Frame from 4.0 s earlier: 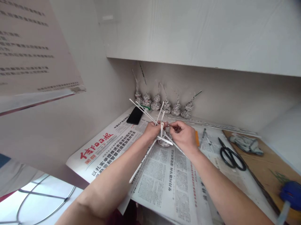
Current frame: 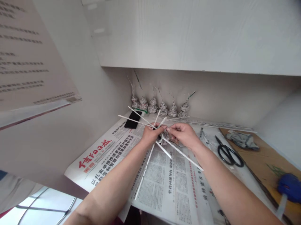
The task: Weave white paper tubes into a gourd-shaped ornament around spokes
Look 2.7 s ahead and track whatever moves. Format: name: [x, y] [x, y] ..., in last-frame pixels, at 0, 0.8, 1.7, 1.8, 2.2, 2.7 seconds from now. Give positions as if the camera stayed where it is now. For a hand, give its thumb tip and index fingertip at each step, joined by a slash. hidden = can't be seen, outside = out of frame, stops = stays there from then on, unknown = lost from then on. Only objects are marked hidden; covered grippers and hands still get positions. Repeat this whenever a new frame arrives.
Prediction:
right hand: [166, 129]/[168, 132] [177, 123]/[174, 123] [181, 124]/[177, 126] [181, 124]/[177, 126] [179, 126]/[177, 128] [180, 128]/[175, 127]

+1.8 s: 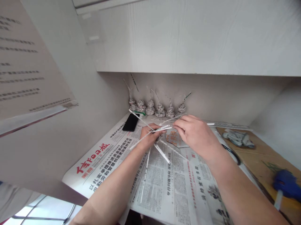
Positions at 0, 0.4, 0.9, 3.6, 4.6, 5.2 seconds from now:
woven paper gourd with white spokes: [159, 136] [158, 137] [157, 137] [168, 146] [170, 151] [170, 152]
blue hot glue gun: [287, 183] [287, 183] [287, 183] [281, 178] [227, 170] [226, 172]
left hand: [166, 131]/[166, 129] [166, 131]/[165, 129] [165, 132]/[165, 130] [176, 144]/[174, 144] [181, 152]/[180, 152] [181, 152]/[180, 152]
right hand: [177, 126]/[174, 128] [176, 127]/[174, 130] [176, 130]/[172, 128] [276, 187]/[266, 182] [221, 185]/[216, 185] [221, 185]/[219, 189]

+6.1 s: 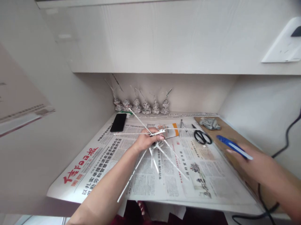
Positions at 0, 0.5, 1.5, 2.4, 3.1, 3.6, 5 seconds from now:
blue hot glue gun: [232, 146] [243, 152] stops
right hand: [230, 149]/[232, 145] [239, 154]/[238, 152] [185, 135]/[179, 133] [188, 134]/[179, 133] [185, 135]/[175, 136] [185, 137]/[180, 141] [177, 138]/[175, 139]

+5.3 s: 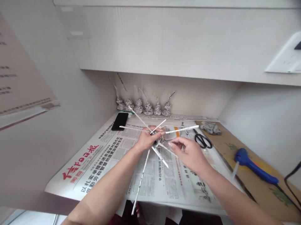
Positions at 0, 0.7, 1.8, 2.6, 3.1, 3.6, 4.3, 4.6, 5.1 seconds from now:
left hand: [165, 133]/[163, 134] [164, 130]/[165, 134] [146, 118]/[160, 124] [161, 134]/[159, 134] [161, 133]/[161, 133] [161, 136]/[162, 130] [159, 131]/[158, 132] [160, 131]/[159, 131] [161, 132]/[160, 131]
right hand: [170, 144]/[171, 145] [167, 133]/[169, 136] [164, 136]/[161, 135] [162, 132]/[163, 134] [159, 135]/[161, 134] [161, 134]/[162, 133] stops

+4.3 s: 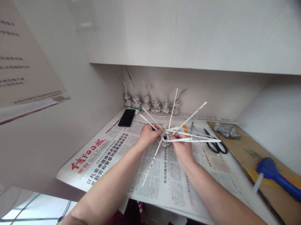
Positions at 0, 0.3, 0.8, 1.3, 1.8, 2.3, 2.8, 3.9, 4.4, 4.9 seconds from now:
left hand: [166, 129]/[165, 130] [167, 130]/[166, 130] [169, 132]/[167, 130] [169, 132]/[167, 132] [170, 138]/[171, 128] [170, 133]/[167, 131] [168, 130]/[164, 132] [170, 133]/[169, 132] stops
right hand: [169, 133]/[170, 137] [169, 133]/[169, 136] [170, 133]/[171, 135] [169, 133]/[170, 132] [174, 130]/[173, 131] [171, 133]/[170, 135] [170, 133]/[171, 134] [169, 132]/[171, 135] stops

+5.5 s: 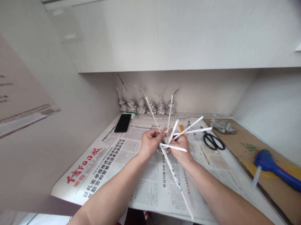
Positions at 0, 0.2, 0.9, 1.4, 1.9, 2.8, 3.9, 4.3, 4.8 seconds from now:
left hand: [166, 133]/[164, 134] [166, 134]/[166, 134] [166, 135]/[165, 134] [163, 137]/[164, 135] [161, 138]/[163, 135] [163, 136]/[160, 139] [162, 132]/[160, 135] [164, 136]/[161, 138] [164, 136]/[162, 136]

